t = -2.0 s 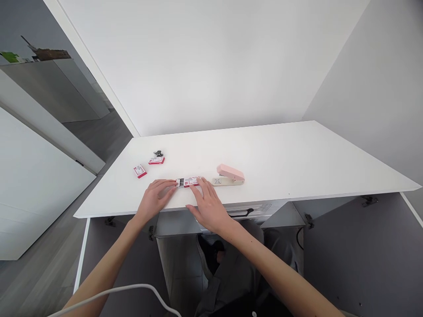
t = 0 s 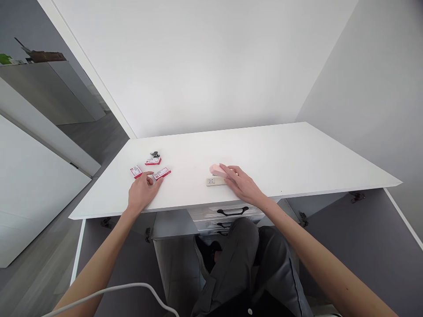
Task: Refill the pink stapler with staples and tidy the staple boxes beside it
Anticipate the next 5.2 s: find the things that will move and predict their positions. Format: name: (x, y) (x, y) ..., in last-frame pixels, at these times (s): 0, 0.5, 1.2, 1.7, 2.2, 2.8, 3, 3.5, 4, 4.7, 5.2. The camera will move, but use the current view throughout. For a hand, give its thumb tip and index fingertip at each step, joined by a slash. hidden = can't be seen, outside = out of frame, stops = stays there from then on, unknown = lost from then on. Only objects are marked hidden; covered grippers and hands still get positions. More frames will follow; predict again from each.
pink stapler: (219, 174) (216, 177) (221, 173) (221, 170) (230, 160) (237, 158) (237, 158) (236, 157) (232, 160) stops
red and white staple box: (162, 173) (161, 173) (161, 173) (161, 173) (161, 173) (163, 172) (165, 172) (182, 173) (221, 171) (225, 168) (225, 168)
red and white staple box: (153, 161) (153, 161) (153, 161) (153, 161) (153, 161) (153, 161) (153, 161) (153, 161) (153, 161) (153, 161) (174, 165)
left hand: (162, 179)/(154, 176) (162, 179)/(154, 176) (160, 179)/(152, 175) (159, 180)/(154, 175) (159, 180)/(154, 176) (162, 180)/(161, 171) (165, 180)/(166, 171) (187, 182)/(186, 171) (222, 177)/(221, 166) (200, 163)/(197, 155) (177, 170)/(174, 165)
right hand: (228, 180)/(220, 165) (223, 183)/(217, 168) (220, 188)/(221, 170) (222, 183)/(224, 166) (231, 172)/(232, 157) (235, 169)/(238, 165) (234, 168)/(239, 163) (237, 161)/(237, 165) (235, 164)/(235, 168) (238, 162)/(237, 165) (240, 162)/(238, 166)

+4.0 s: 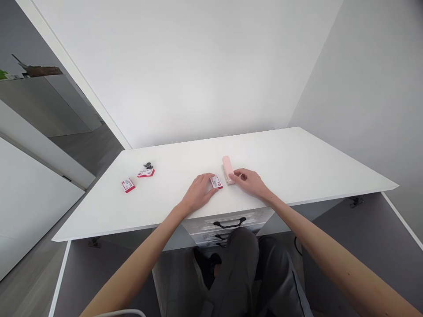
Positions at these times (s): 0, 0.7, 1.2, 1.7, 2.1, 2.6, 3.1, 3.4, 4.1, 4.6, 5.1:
pink stapler: (228, 170) (228, 170) (228, 170) (227, 171) (228, 169) (228, 169) (229, 169) (229, 169) (223, 170) (195, 165) (156, 168)
red and white staple box: (216, 182) (220, 179) (220, 179) (220, 179) (220, 179) (196, 163) (183, 172) (154, 176) (146, 175) stops
red and white staple box: (146, 173) (146, 173) (168, 178) (200, 180) (185, 172) (185, 172) (178, 175) (167, 177) (136, 184) stops
left hand: (218, 189)/(216, 177) (195, 174)/(191, 166) (171, 183)/(168, 177) (201, 186)/(196, 173) (211, 187)/(206, 168) (198, 164)/(187, 155) (187, 173)/(180, 166) (159, 178)/(148, 171) (213, 182)/(215, 168) (197, 172)/(198, 165) (166, 172)/(160, 163)

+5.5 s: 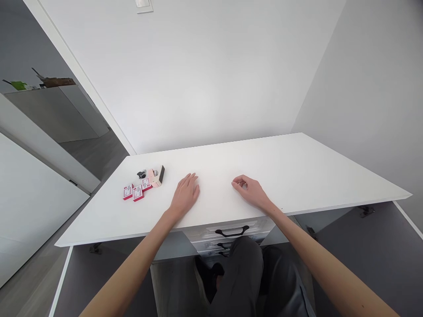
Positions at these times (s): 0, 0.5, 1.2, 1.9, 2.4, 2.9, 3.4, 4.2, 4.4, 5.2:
pink stapler: (155, 177) (155, 177) (155, 177) (155, 177) (155, 177) (155, 177) (155, 175) (167, 174) (177, 171) (225, 177)
left hand: (197, 186)/(198, 178) (194, 187)/(194, 180) (193, 185)/(194, 180) (193, 185)/(194, 180) (193, 186)/(194, 181) (191, 186)/(193, 181) (178, 182)/(177, 174) (167, 177)/(165, 176) (177, 174)/(175, 172) (229, 187)/(227, 185)
right hand: (234, 184)/(234, 185) (235, 183)/(233, 187) (235, 182)/(233, 186) (236, 183)/(235, 187) (235, 183)/(234, 187) (235, 184)/(233, 188) (234, 184)/(233, 188) (234, 184)/(233, 188) (234, 184)/(233, 189) (234, 177)/(225, 176)

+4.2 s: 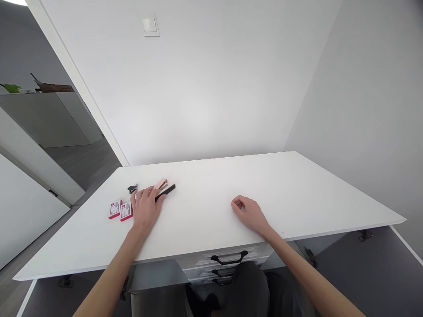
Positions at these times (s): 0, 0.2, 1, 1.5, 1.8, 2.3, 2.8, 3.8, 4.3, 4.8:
pink stapler: (163, 189) (173, 187) (225, 196) (224, 197) (225, 198) (227, 201) (226, 202) (234, 201) stops
left hand: (163, 195)/(161, 193) (174, 192)/(172, 189) (231, 209)/(228, 207) (224, 201)/(220, 195) (222, 200)/(220, 201) (225, 204)/(222, 205) (227, 205)/(224, 207) (229, 208)/(229, 205) stops
right hand: (234, 205)/(233, 209) (234, 205)/(233, 209) (236, 199)/(226, 197) (237, 198)/(231, 196) (236, 200)/(231, 197) (235, 203)/(233, 196) (230, 206)/(228, 200) (236, 198)/(234, 194) (238, 196)/(234, 189) (238, 196)/(235, 190)

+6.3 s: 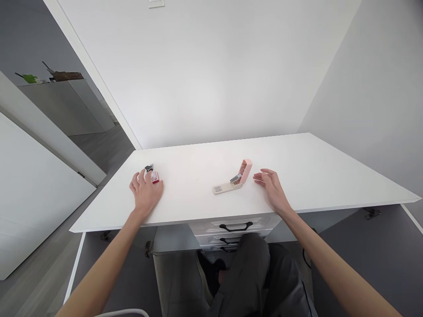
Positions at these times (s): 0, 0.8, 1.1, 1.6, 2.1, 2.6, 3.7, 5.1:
red and white staple box: (155, 177) (168, 171) (168, 175) (190, 195) (195, 196) (188, 189) (191, 191) (200, 184)
left hand: (161, 180)/(153, 172) (168, 173)/(167, 168) (170, 177)/(163, 172) (191, 200)/(185, 185) (198, 201)/(194, 185) (193, 194)/(188, 181) (196, 198)/(192, 182) (189, 188)/(194, 190)
right hand: (265, 172)/(261, 171) (262, 173)/(259, 173) (260, 175)/(257, 174) (263, 184)/(259, 183) (212, 198)/(210, 194) (203, 193)/(205, 184) (201, 194)/(205, 184) (211, 187)/(213, 181)

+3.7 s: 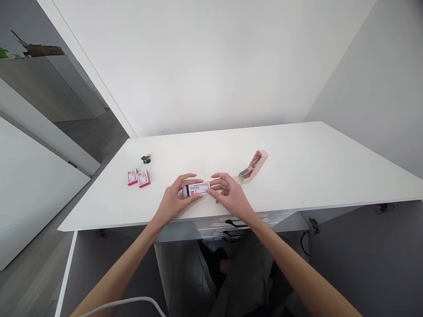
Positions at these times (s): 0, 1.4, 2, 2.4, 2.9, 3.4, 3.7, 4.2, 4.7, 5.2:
red and white staple box: (198, 188) (209, 180) (206, 181) (208, 182) (206, 185) (162, 173) (161, 176) (156, 173) stops
silver staple strip: hidden (201, 199) (201, 199) (201, 199) (201, 199) (201, 199) (201, 199) (202, 200) (202, 185) (224, 170)
left hand: (203, 195)/(196, 176) (194, 184)/(199, 185) (193, 182)/(196, 178) (199, 186)/(203, 189) (196, 184)/(198, 182) (156, 168)/(150, 166) (168, 177)/(164, 171) (200, 202)/(204, 194) (202, 186)/(203, 185) (224, 169)/(224, 172)
right hand: (208, 190)/(211, 178) (220, 182)/(221, 175) (216, 185)/(214, 178) (215, 187)/(211, 181) (211, 190)/(208, 183) (214, 193)/(210, 187) (215, 193)/(211, 188) (246, 183)/(242, 183) (270, 169)/(268, 165) (269, 170)/(265, 166)

